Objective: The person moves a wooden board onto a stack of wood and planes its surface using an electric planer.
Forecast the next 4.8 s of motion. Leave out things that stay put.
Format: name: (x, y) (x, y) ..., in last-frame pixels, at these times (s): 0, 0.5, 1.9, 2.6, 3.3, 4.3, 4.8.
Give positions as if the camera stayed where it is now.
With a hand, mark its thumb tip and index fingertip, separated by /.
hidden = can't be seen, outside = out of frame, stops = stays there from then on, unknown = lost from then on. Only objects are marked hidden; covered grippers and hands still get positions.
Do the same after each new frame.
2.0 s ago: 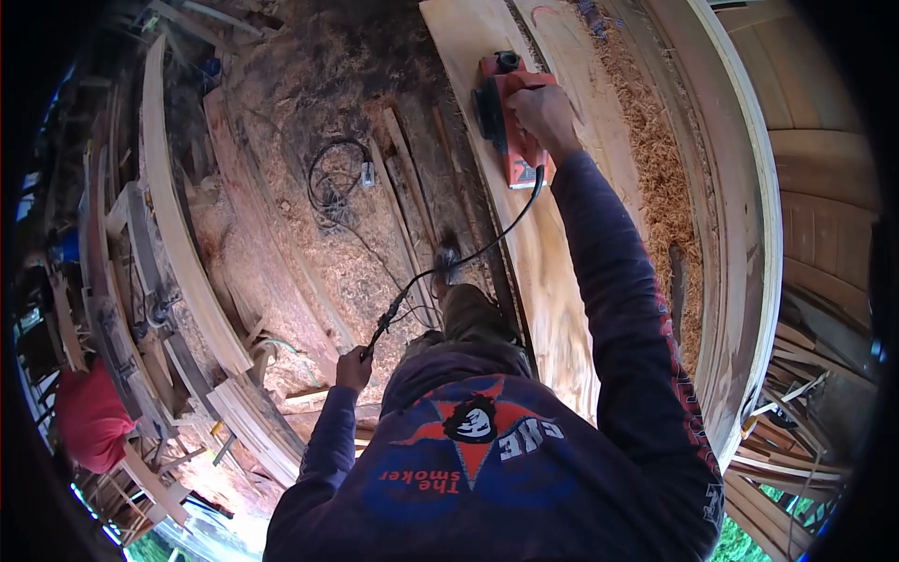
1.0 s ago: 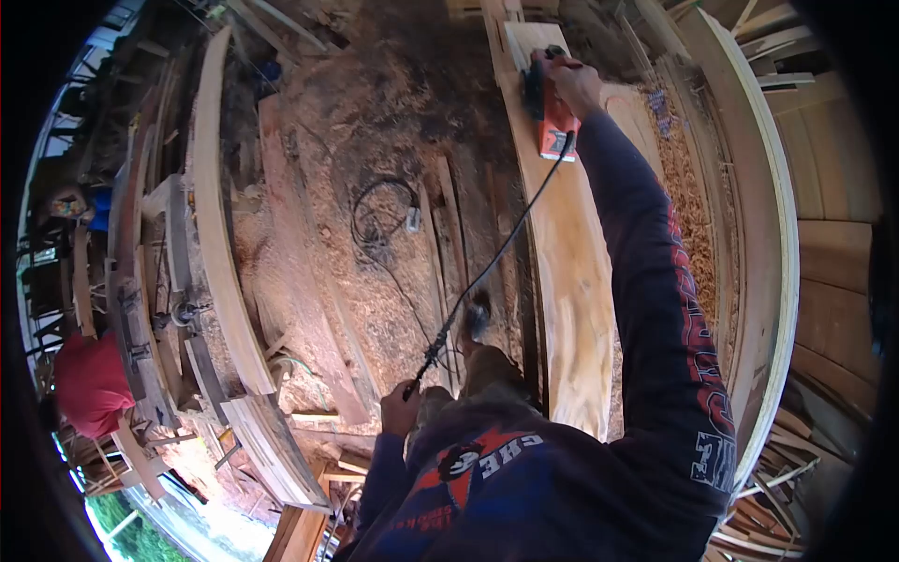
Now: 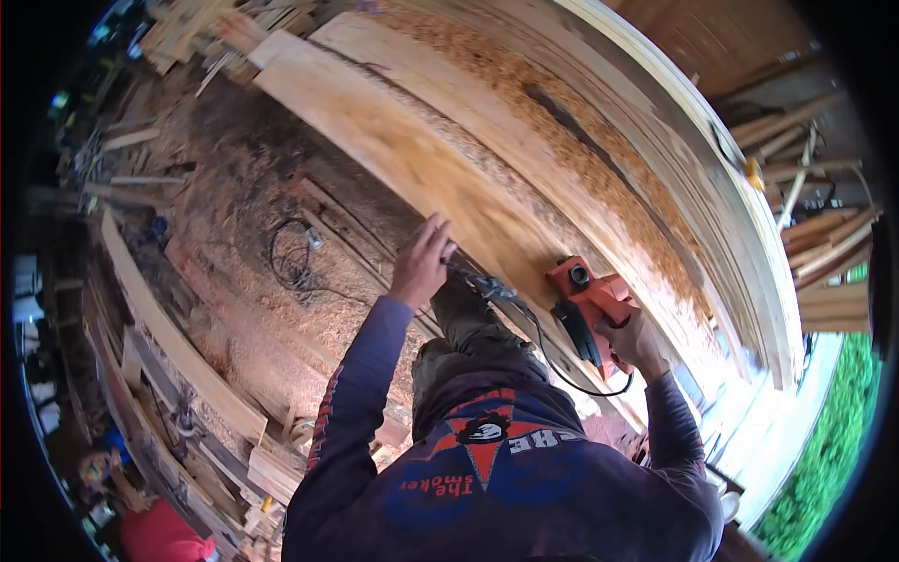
orange electric planer: (591, 315) (670, 417) (686, 385) (628, 305) (512, 213) (369, 93) (312, 64)
black power cord: (513, 302) (570, 404) (595, 422) (549, 389) (470, 338) (384, 254) (366, 235)
left hand: (447, 247)/(442, 223) (533, 347)/(543, 317) (573, 420)/(565, 406) (507, 391)/(495, 379) (402, 366)/(390, 358) (311, 289)/(307, 279) (298, 271)/(295, 264)
right hand: (599, 326)/(604, 314) (668, 439)/(673, 428) (692, 407)/(694, 398) (632, 327)/(635, 315) (520, 218)/(526, 209) (364, 88)/(372, 86) (307, 57)/(320, 58)

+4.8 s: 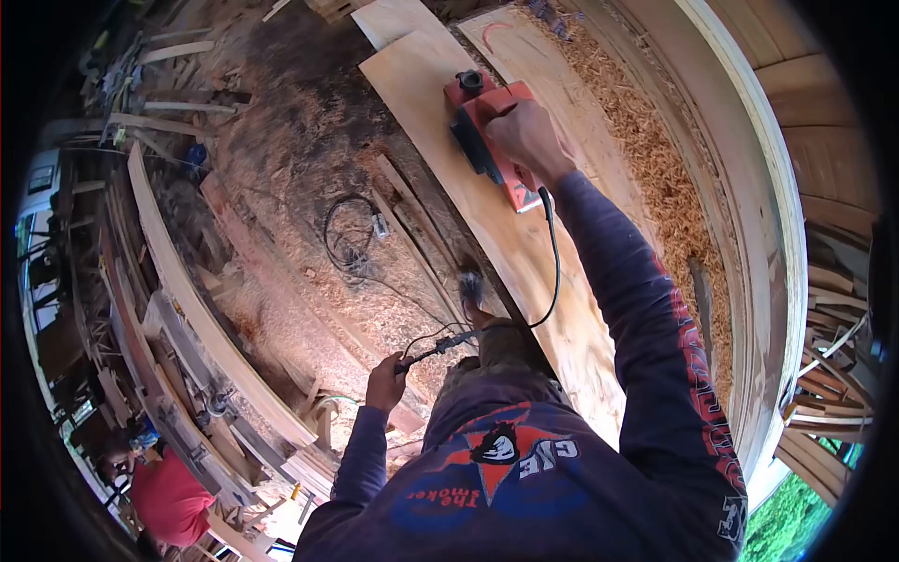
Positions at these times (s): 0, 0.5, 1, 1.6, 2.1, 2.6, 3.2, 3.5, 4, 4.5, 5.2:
orange electric planer: (493, 133) (430, 71) (506, 130) (606, 457) (611, 524) (562, 551) (536, 542) (532, 534) (518, 537) (520, 538) (620, 556)
long pale wooden board: (541, 274) (541, 274) (541, 274) (541, 274) (541, 274) (568, 356) (556, 376) (563, 369) (614, 355) (578, 379) (565, 362)
black power cord: (478, 332) (454, 293) (472, 340) (479, 366) (518, 401) (479, 361) stops
left hand: (404, 367)/(399, 353) (393, 361)/(387, 350) (416, 401)/(414, 397) (469, 402)/(466, 390) (504, 456)/(523, 434) (629, 443)/(653, 418) (576, 461)/(612, 454) (589, 449)/(626, 453) (646, 445)/(653, 409) (635, 445)/(632, 420) (594, 529)/(602, 519)
right hand: (492, 124)/(504, 124) (426, 51)/(430, 59) (472, 160)/(476, 151) (573, 479)/(583, 465) (593, 538)/(605, 527) (559, 549)/(557, 548) (532, 544)/(529, 542) (525, 536)/(527, 534) (516, 533)/(513, 533) (514, 538)/(515, 535) outside

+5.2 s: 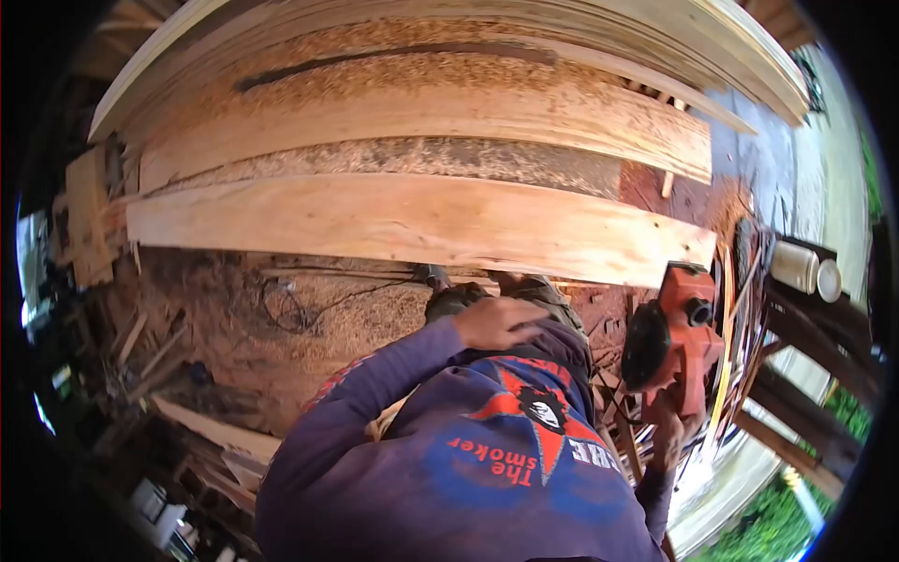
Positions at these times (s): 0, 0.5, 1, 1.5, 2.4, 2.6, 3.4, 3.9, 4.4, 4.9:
orange electric planer: (677, 341) (560, 248) (340, 249) (223, 253) (392, 253) (461, 254) (243, 228) (162, 236) (137, 244) (143, 242)
black power cord: (379, 288) (556, 321) (448, 324) (345, 295) (413, 322) (411, 313) (354, 300) (279, 294) (240, 284) (234, 283)
left hand: (534, 338)/(542, 312) (542, 327)/(541, 316) (421, 341)/(423, 339) (354, 339)/(359, 332) (379, 362)/(363, 348) (375, 354)/(361, 340) (320, 348)/(317, 348) (277, 355)/(276, 353) (257, 344)/(258, 343) (258, 347)/(256, 345)
right hand: (665, 393)/(678, 374) (594, 285)/(601, 276) (359, 270)/(362, 261) (226, 254)/(232, 249) (421, 271)/(421, 264) (495, 277)/(494, 272) (254, 246)/(252, 235) (165, 243)/(170, 238) (131, 243)/(134, 244) (134, 239)/(135, 243)

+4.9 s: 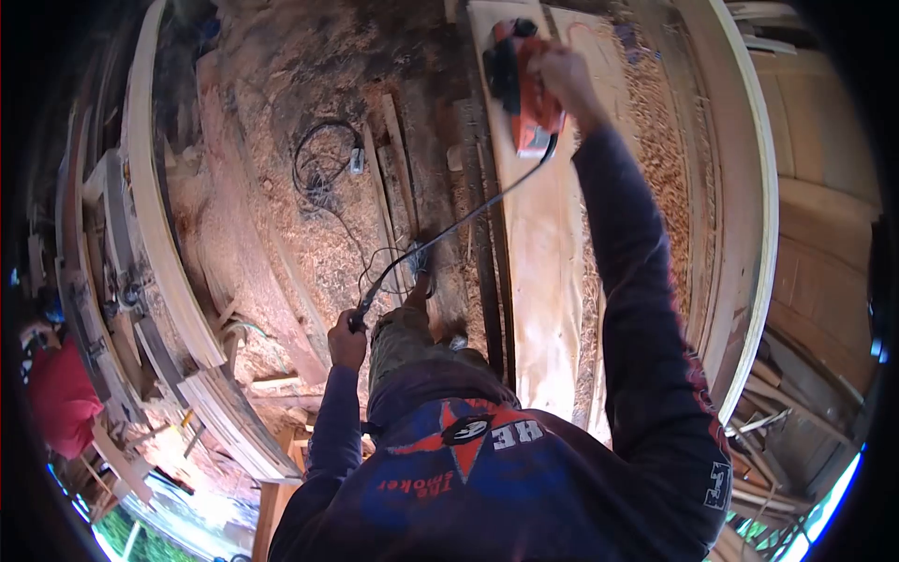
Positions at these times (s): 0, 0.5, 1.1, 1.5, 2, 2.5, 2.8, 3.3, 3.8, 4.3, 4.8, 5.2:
orange electric planer: (524, 84) (573, 387) (596, 312) (598, 252) (580, 147) (546, 43) (548, 59) (590, 325) (583, 293) (568, 130) (536, 36) (537, 158)
black power cord: (428, 244) (450, 366) (446, 349) (447, 329) (438, 275) (443, 220) (436, 237) (451, 334) (454, 351) (451, 267) (434, 212) (435, 279)
left hand: (360, 323)/(357, 311) (388, 336)/(386, 327) (381, 342)/(380, 338) (374, 339)/(375, 336) (365, 329)/(364, 325) (388, 299)/(384, 292) (378, 311)/(376, 302) (374, 331)/(375, 325) (385, 363)/(388, 353) (373, 343)/(374, 335) (377, 293)/(375, 282) (363, 331)/(363, 318)
right hand: (535, 62)/(524, 56) (567, 416)/(570, 410) (591, 334)/(595, 314) (599, 261)/(594, 254) (586, 139)/(584, 142) (549, 16)/(548, 24) (555, 31)/(548, 31) (595, 339)/(594, 332) (583, 307)/(585, 306) (572, 113)/(569, 117) (538, 10)/(540, 13) (548, 156)/(544, 158)

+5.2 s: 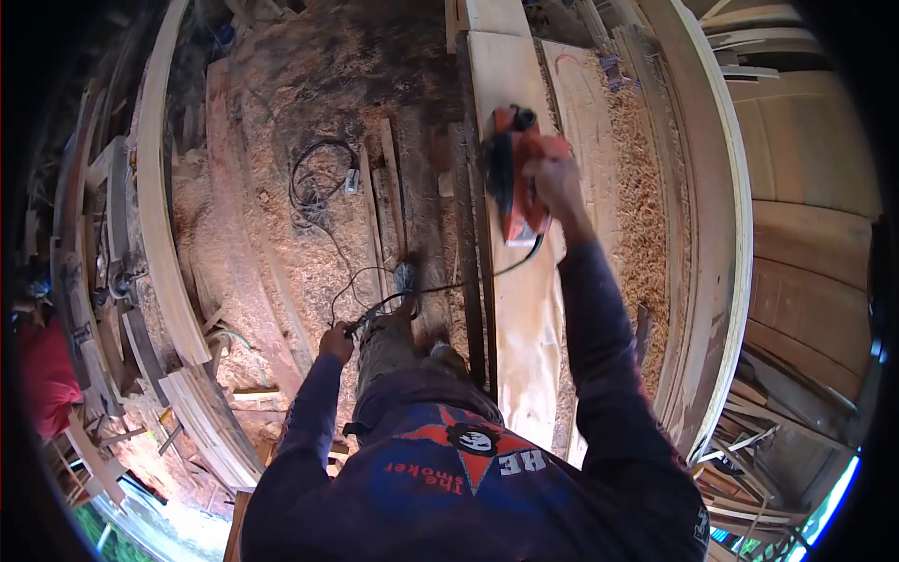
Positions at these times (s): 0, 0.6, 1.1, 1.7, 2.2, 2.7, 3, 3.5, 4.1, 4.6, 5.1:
orange electric planer: (521, 171) (523, 397) (514, 280) (486, 110) (502, 110) (538, 420) (530, 482) (558, 409) (559, 323) (542, 507) (545, 511)
black power cord: (421, 291) (420, 379) (421, 333) (413, 269) (415, 268) (424, 395) (438, 433) (443, 424) (439, 339) (452, 474) (458, 483)
left hand: (349, 337)/(350, 325) (355, 388)/(355, 378) (352, 365)/(351, 357) (347, 342)/(348, 332) (355, 338)/(355, 327) (354, 389)/(354, 382) (379, 423)/(383, 411) (376, 400)/(378, 391) (362, 381)/(361, 377) (403, 456)/(405, 448) (419, 467)/(415, 455)
right hand: (531, 169)/(527, 172) (515, 421)/(523, 413) (516, 291)/(518, 292) (490, 92)/(487, 92) (504, 86)/(505, 91) (534, 433)/(536, 426) (523, 503)/(526, 500) (553, 432)/(556, 422) (566, 307)/(560, 299) (534, 524)/(537, 523) (536, 530)/(540, 527)

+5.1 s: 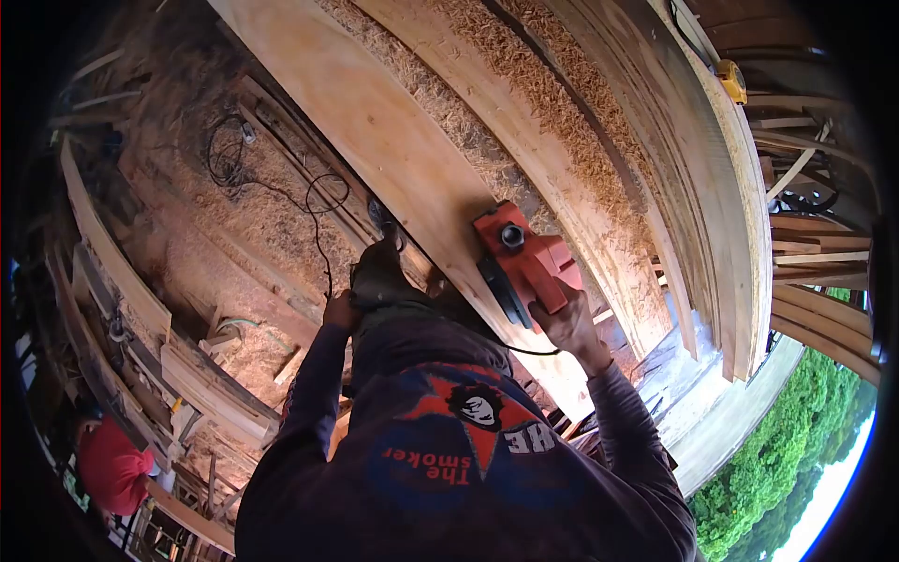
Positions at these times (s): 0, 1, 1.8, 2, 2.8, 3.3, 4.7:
orange electric planer: (527, 264) (321, 50) (574, 363) (572, 353) (362, 108) (400, 186) (318, 128)
black power cord: (435, 312) (348, 211) (481, 357) (484, 348) (401, 266) (405, 281) (386, 256)
left hand: (364, 305)/(354, 293) (311, 295)/(310, 288) (402, 342)/(401, 329) (418, 338)/(417, 325) (348, 330)/(345, 319) (352, 346)/(351, 334) (353, 339)/(353, 332)
right hand: (537, 311)/(539, 302) (306, 44)/(305, 48) (578, 403)/(583, 402) (578, 391)/(581, 390) (367, 99)/(365, 99) (414, 192)/(408, 188) (305, 113)/(304, 112)

